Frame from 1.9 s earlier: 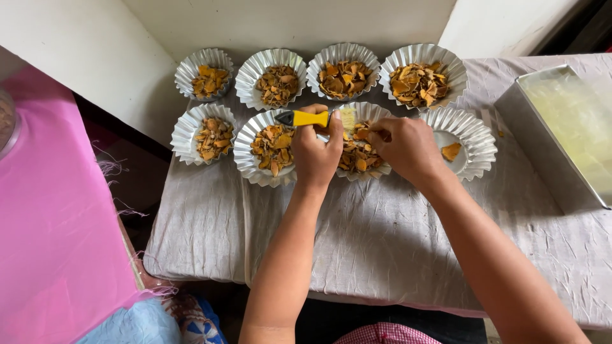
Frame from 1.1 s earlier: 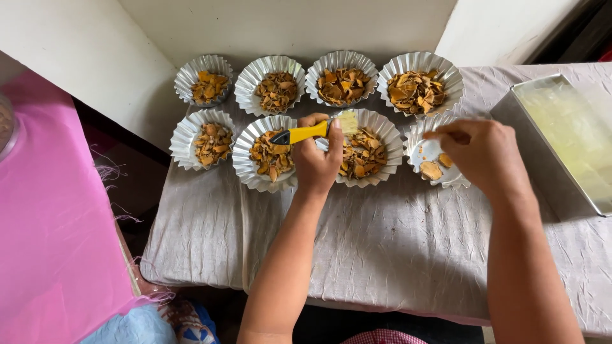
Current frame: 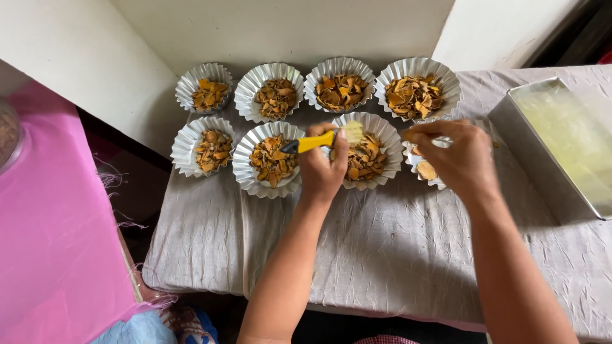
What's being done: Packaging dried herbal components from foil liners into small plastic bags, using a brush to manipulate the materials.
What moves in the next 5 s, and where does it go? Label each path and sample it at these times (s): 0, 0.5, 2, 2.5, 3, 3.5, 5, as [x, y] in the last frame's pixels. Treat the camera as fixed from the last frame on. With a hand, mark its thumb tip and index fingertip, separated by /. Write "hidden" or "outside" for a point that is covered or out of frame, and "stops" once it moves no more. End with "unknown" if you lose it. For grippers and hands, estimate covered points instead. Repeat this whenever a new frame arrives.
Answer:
yellow-handled brush: [322, 140] [344, 145] [328, 140] [325, 135] [326, 136] [340, 155] [340, 161]
left hand: [344, 136]/[338, 132] [362, 143]/[356, 141] [350, 136]/[343, 133] [347, 134]/[343, 131] [347, 133]/[341, 130] [366, 148]/[358, 139] [367, 153]/[359, 144]
right hand: [409, 138]/[409, 133] [429, 179]/[440, 183] [382, 168]/[385, 164] [425, 139]/[429, 132] [383, 156]/[389, 151] [389, 140]/[389, 133] [395, 147]/[392, 149]

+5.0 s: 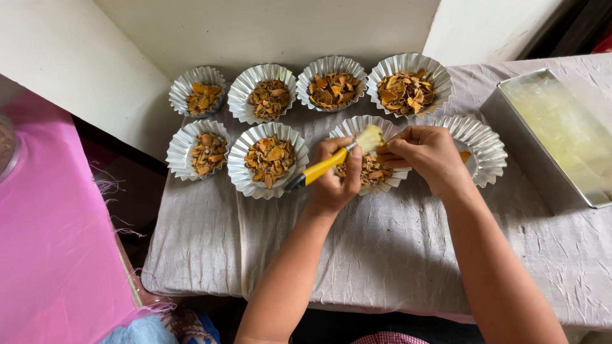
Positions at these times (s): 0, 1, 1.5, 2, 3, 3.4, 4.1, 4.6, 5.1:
yellow-handled brush: [335, 160] [324, 150] [317, 147] [319, 141] [334, 144] [320, 141] [316, 144] [320, 139] [322, 139]
left hand: [360, 150]/[353, 142] [345, 139]/[339, 133] [342, 137]/[335, 133] [342, 135]/[337, 132] [360, 145]/[355, 140] [341, 136]/[336, 135] [339, 131]/[334, 130] [344, 137]/[338, 137] [343, 135]/[338, 132]
right hand: [389, 144]/[386, 146] [384, 151]/[383, 147] [373, 139]/[372, 135] [444, 138]/[442, 136] [402, 132]/[401, 123] [431, 143]/[421, 132] [367, 140]/[366, 137] [440, 139]/[438, 133] [376, 164]/[379, 165]

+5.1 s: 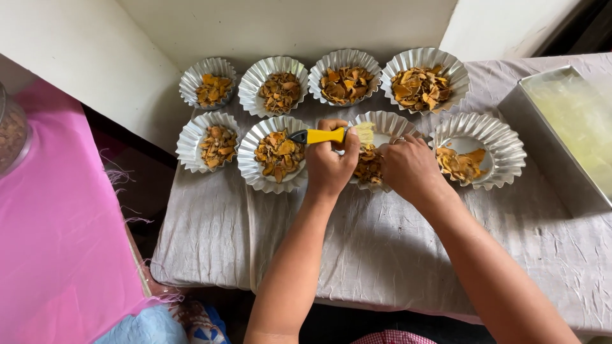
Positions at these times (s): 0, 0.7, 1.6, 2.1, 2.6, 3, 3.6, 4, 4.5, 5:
yellow-handled brush: [331, 136] [340, 139] [329, 136] [338, 140] [331, 136] [333, 135] [345, 144] [357, 154] [333, 141] [333, 141]
dried orange herb slice: hidden hidden [380, 144] [403, 130] hidden hidden hidden hidden hidden hidden
left hand: [352, 132]/[348, 129] [365, 139]/[361, 136] [350, 130]/[346, 128] [365, 133]/[360, 129] [355, 130]/[349, 126] [355, 126]/[348, 121] [371, 140]/[366, 134] [379, 147]/[374, 140] [358, 134]/[350, 128] [359, 133]/[352, 127]
right hand: [384, 162]/[387, 163] [403, 136]/[401, 130] [383, 154]/[383, 149] [410, 134]/[406, 135] [423, 156]/[424, 149] [385, 166]/[384, 161] [397, 144]/[395, 139] [404, 138]/[402, 135] [445, 143]/[441, 131] [386, 158]/[385, 153]

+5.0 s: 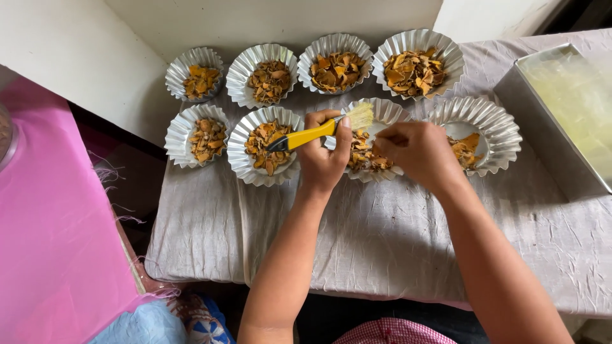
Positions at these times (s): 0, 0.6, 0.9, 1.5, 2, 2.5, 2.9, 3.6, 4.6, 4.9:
yellow-handled brush: [320, 131] [339, 133] [318, 128] [331, 129] [317, 126] [317, 129] [318, 132] [321, 128] [330, 130] [331, 130]
left hand: [347, 122]/[340, 116] [363, 128]/[358, 123] [341, 116]/[335, 113] [353, 127]/[348, 122] [340, 118]/[335, 113] [342, 118]/[337, 113] [350, 126]/[345, 122] [348, 121]/[341, 118] stops
right hand: [377, 146]/[376, 142] [402, 126]/[401, 115] [375, 148]/[378, 143] [414, 124]/[416, 117] [384, 151]/[382, 139] [385, 143]/[383, 137] [394, 132]/[391, 131] [436, 130]/[437, 115] [434, 126]/[433, 117] [423, 139]/[419, 130]

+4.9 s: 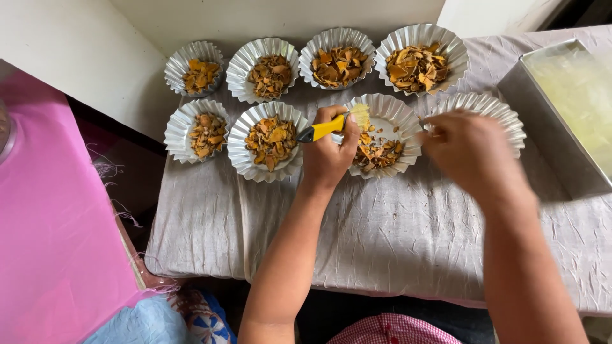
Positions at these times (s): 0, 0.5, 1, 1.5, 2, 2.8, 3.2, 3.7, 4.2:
yellow-handled brush: [333, 126] [332, 125] [326, 124] [322, 122] [323, 121] [321, 118] [319, 118] [319, 117] [325, 122]
right hand: [425, 136]/[421, 127] [382, 151]/[380, 149] [407, 123]/[405, 118] [470, 136]/[451, 131] [381, 157]/[383, 149] [405, 122]/[403, 115] [444, 128]/[444, 126] [379, 151]/[376, 148] [391, 121]/[391, 111]

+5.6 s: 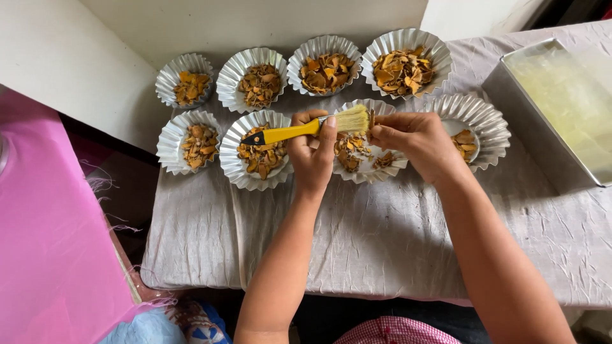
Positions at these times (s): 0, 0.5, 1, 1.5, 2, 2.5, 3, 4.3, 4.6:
left hand: [335, 122]/[329, 119] [336, 120]/[333, 119] [328, 119]/[324, 118] [321, 115]/[316, 113] [328, 116]/[321, 114] stops
right hand: [375, 131]/[372, 122] [389, 124]/[383, 114] [456, 129]/[449, 123] [361, 160]/[364, 147] [370, 156]/[372, 148] [372, 166]/[378, 157] [372, 147]/[376, 147] [364, 160]/[364, 137] [362, 159]/[362, 150]

